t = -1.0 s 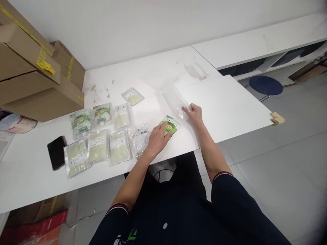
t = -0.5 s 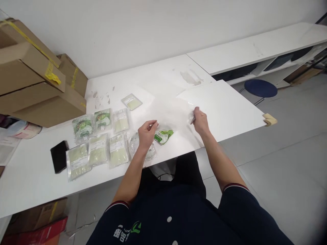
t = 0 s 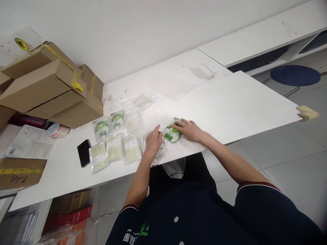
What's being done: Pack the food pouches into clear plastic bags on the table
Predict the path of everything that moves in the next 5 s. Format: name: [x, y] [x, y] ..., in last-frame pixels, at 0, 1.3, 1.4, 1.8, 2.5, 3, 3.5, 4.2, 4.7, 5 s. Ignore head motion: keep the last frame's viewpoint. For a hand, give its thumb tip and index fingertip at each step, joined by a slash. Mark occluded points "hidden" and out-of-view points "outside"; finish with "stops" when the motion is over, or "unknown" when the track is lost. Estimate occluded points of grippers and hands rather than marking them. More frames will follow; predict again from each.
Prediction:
green and white food pouch: [173, 131] [186, 120] [185, 128] [186, 134] [181, 126] [180, 126] [184, 139] [183, 124] [185, 124] [186, 128]
clear plastic bag: [153, 117] [193, 113] [196, 113] [191, 118] [185, 117] [185, 117] [186, 128] [186, 123] [185, 123] [184, 125]
left hand: [160, 133]/[160, 125] [169, 136]/[172, 137] [170, 138]/[173, 139] [176, 140]/[177, 144] [171, 117]/[172, 118] [172, 118]/[174, 117] [176, 149]/[178, 134] [172, 123]/[166, 121] [179, 123]/[173, 122] [179, 118]/[172, 123]
right hand: [185, 131]/[173, 127] [196, 126]/[192, 117] [193, 132]/[189, 123] [185, 146]/[185, 132] [190, 120]/[189, 121] [192, 133]/[184, 125] [203, 141]/[190, 135] [201, 115]/[200, 109] [186, 124]/[183, 120] [189, 121]/[186, 120]

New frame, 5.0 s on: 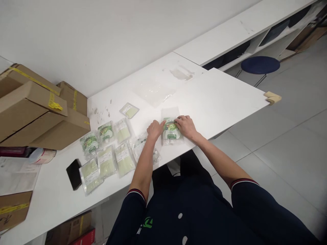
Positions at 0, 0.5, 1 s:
left hand: [166, 121]/[160, 127] [165, 121]/[160, 114] [162, 119]/[160, 113]
right hand: [175, 123]/[173, 122] [177, 120]/[177, 113] [169, 118]/[166, 111]

